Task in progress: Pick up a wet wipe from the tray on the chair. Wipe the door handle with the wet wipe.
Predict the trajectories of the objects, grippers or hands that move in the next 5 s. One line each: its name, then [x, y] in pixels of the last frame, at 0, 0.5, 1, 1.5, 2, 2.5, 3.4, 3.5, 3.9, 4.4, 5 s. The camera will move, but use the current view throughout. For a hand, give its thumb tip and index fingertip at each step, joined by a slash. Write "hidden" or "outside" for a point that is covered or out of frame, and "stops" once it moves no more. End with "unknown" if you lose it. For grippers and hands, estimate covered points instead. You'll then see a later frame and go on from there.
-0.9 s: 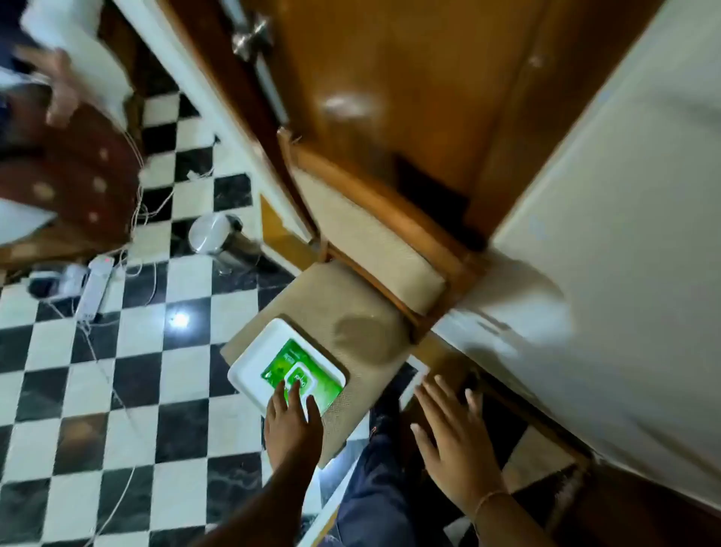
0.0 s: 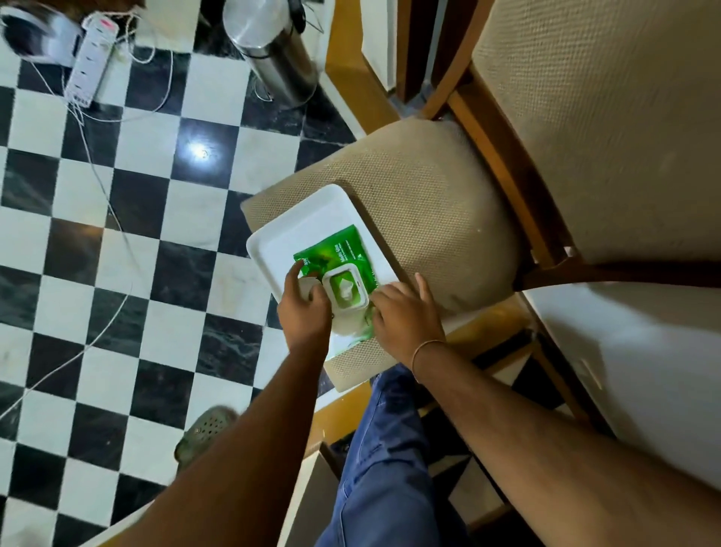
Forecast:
white wet wipe: [346, 289] [364, 238] outside hidden hidden hidden hidden hidden hidden hidden hidden
left hand: [313, 290]/[302, 265] [310, 298]/[291, 253] outside unknown
right hand: [375, 309]/[371, 300] [406, 234]/[404, 237] outside unknown

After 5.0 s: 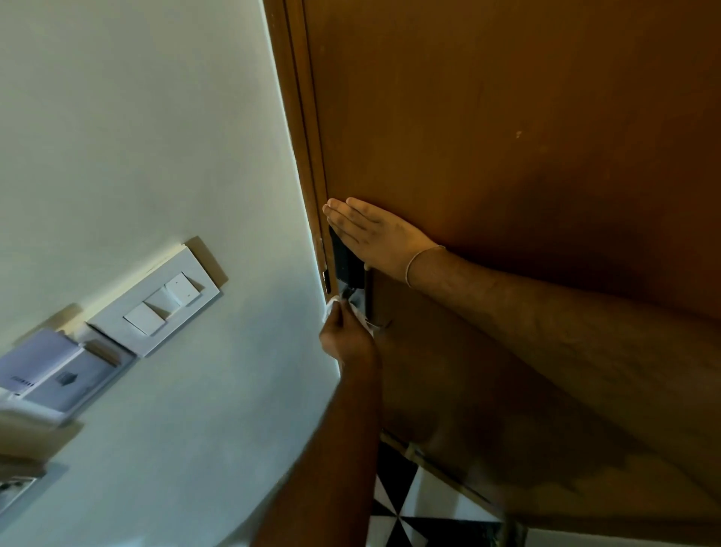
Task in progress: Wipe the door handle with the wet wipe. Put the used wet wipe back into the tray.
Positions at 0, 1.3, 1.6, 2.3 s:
white wet wipe: [341, 314] hidden [401, 372] [229, 541]

